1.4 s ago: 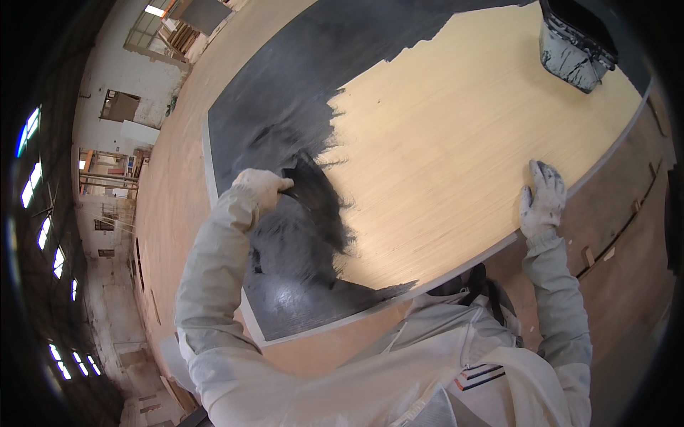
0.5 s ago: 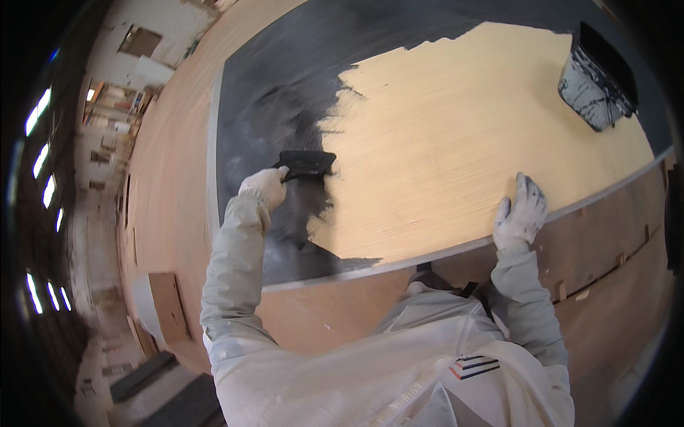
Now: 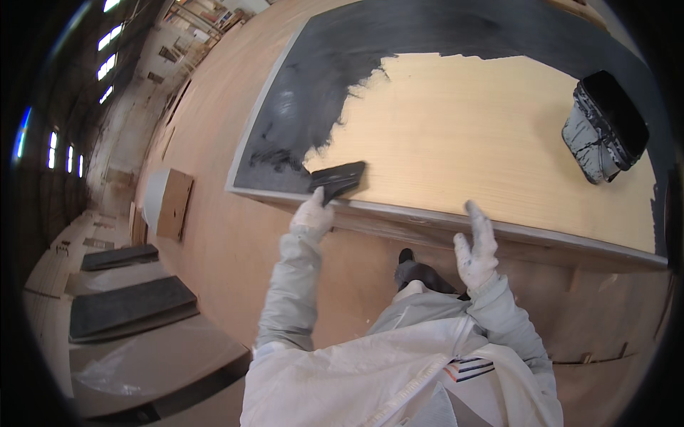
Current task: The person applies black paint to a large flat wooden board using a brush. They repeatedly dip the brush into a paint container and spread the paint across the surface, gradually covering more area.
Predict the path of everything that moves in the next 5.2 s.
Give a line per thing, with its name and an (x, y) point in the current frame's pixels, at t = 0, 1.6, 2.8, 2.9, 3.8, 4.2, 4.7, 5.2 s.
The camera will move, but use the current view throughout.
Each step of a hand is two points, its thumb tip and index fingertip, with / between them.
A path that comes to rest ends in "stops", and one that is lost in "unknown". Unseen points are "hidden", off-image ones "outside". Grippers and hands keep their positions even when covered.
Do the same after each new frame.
black wide paint spreader brush: (337, 179) hidden hidden hidden (490, 88) (404, 173) (422, 110) (516, 75)
paint-smeared bucket: (605, 126) (615, 124) (655, 146) (656, 147) (639, 147) stops
left hand: (328, 204)/(320, 192) (576, 155)/(565, 148) (644, 160)/(637, 158) (646, 160)/(639, 160) (485, 234)/(483, 223) (414, 274)/(414, 268) (385, 305)/(386, 306) (405, 345)/(404, 348)
right hand: (460, 237)/(469, 205) (634, 134)/(625, 126) unknown

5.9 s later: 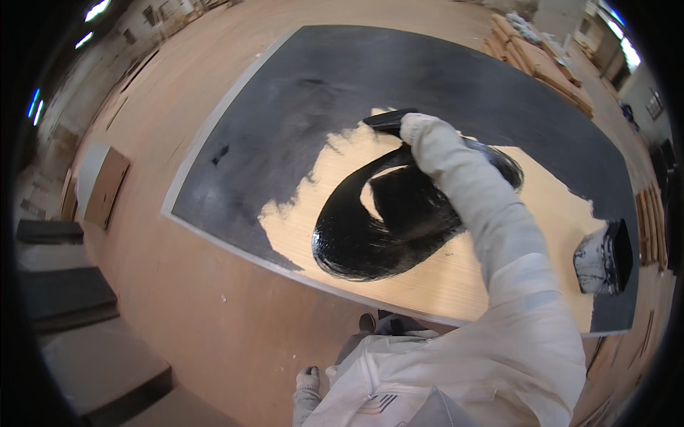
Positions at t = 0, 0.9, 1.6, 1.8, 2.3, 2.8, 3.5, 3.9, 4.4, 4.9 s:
black wide paint spreader brush: (389, 122) (320, 225) (345, 172) (283, 230) (285, 225) (292, 235) (370, 259) (317, 265) (436, 280) (466, 290)
left hand: (317, 367)/(316, 366) (315, 390)/(315, 390) (314, 394)/(315, 394) (305, 395)/(306, 396) (305, 396)/(306, 396) (310, 392)/(310, 391) (333, 400)/(334, 400) (391, 421)/(390, 420) (365, 405)/(364, 405) (364, 409)/(363, 409)
right hand: (405, 130)/(404, 131) (361, 233)/(349, 219) (372, 184)/(358, 167) (321, 231)/(306, 216) (301, 207)/(299, 201) (310, 211)/(308, 205) (386, 222)/(373, 236) (319, 242)/(312, 230) (461, 238)/(447, 258) (496, 260)/(483, 276)

